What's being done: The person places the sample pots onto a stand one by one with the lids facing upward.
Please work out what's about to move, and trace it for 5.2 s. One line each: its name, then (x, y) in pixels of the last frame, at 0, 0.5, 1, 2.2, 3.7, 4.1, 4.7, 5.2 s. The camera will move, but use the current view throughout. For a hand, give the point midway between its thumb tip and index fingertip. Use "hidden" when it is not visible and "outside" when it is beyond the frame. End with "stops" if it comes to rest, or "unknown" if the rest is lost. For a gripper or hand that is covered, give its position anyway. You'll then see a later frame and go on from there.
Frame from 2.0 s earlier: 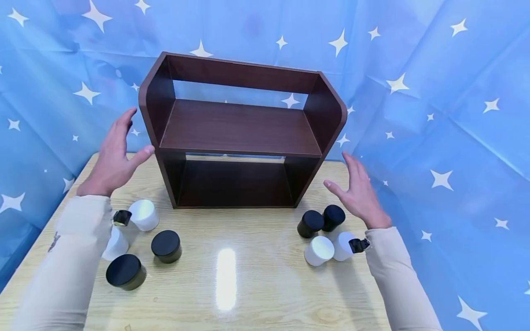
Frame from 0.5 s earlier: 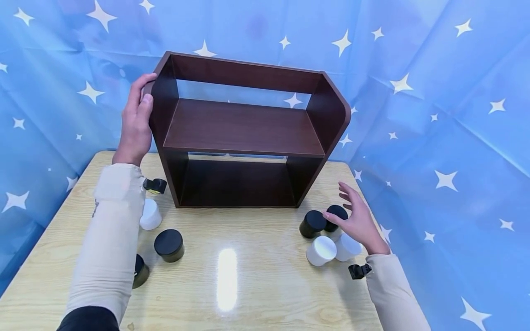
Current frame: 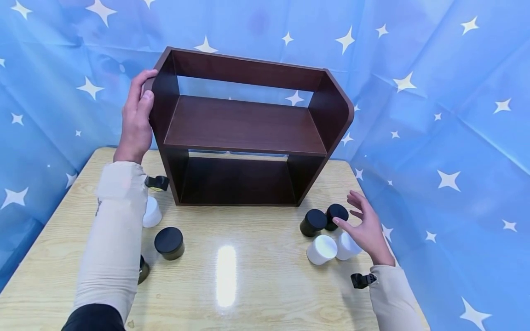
white sample pot: (347, 246) (347, 246) (347, 246) (348, 245) (355, 232) (357, 229) (354, 223) (351, 216)
right hand: (349, 204) (361, 214) (361, 226) (352, 235) (357, 223) (358, 220) (354, 215) (349, 210)

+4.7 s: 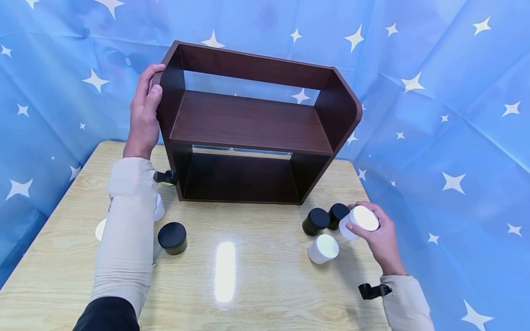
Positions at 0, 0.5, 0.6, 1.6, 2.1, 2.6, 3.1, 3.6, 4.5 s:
white sample pot: (359, 222) (356, 216) (355, 213) (342, 198) (333, 187) (327, 169) (322, 155) (314, 142) (307, 116)
right hand: (358, 214) (354, 210) (352, 208) (338, 193) (329, 182) (323, 161) (321, 143) (315, 129) (308, 103)

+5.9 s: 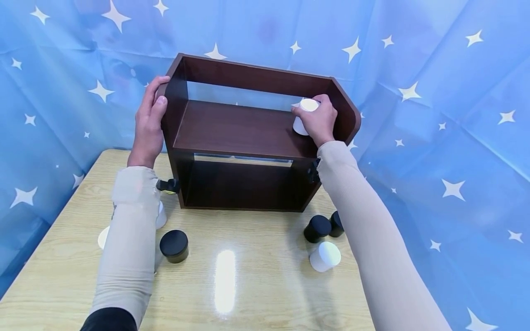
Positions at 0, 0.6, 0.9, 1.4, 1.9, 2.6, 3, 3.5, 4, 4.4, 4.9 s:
right hand: (311, 103) (314, 104) (314, 104) (320, 91) (328, 71) (344, 96) (347, 113) (356, 129) (363, 142) (372, 149) (372, 163)

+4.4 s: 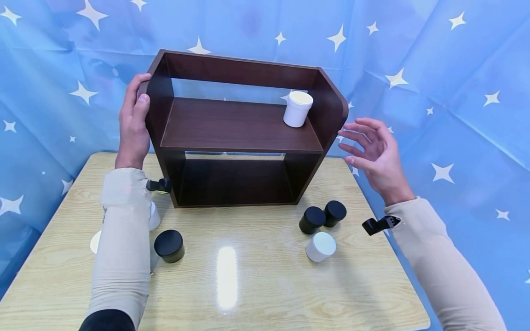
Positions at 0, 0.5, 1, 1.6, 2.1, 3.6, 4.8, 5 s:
right hand: (358, 138) (360, 152) (357, 172) (350, 191) (346, 202) (339, 214) stops

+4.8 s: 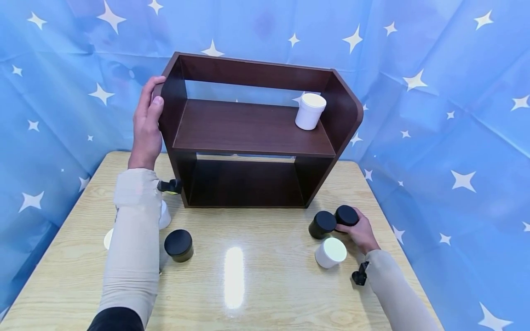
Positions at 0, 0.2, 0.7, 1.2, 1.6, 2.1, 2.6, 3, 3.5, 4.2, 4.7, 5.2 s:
black sample pot: (345, 218) (345, 218) (346, 217) (350, 215) (354, 214) (356, 210) (354, 205) (353, 203) (353, 201) (353, 195) (351, 193) (350, 191)
right hand: (346, 218) (346, 218) (347, 217) (350, 214) (354, 212) (354, 208) (352, 202) (351, 200) (350, 198) (350, 193) (349, 191) (347, 188)

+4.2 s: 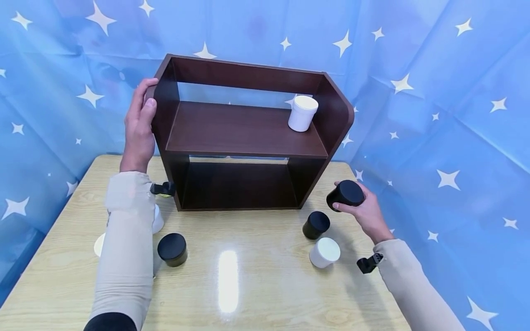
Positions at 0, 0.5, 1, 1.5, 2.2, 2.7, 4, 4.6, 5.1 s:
black sample pot: (345, 195) (344, 192) (343, 190) (339, 187) (332, 177) (329, 172) (323, 154) (317, 146) (310, 137)
right hand: (343, 193) (341, 191) (340, 188) (336, 185) (327, 176) (325, 170) (319, 151) (315, 142) (311, 131)

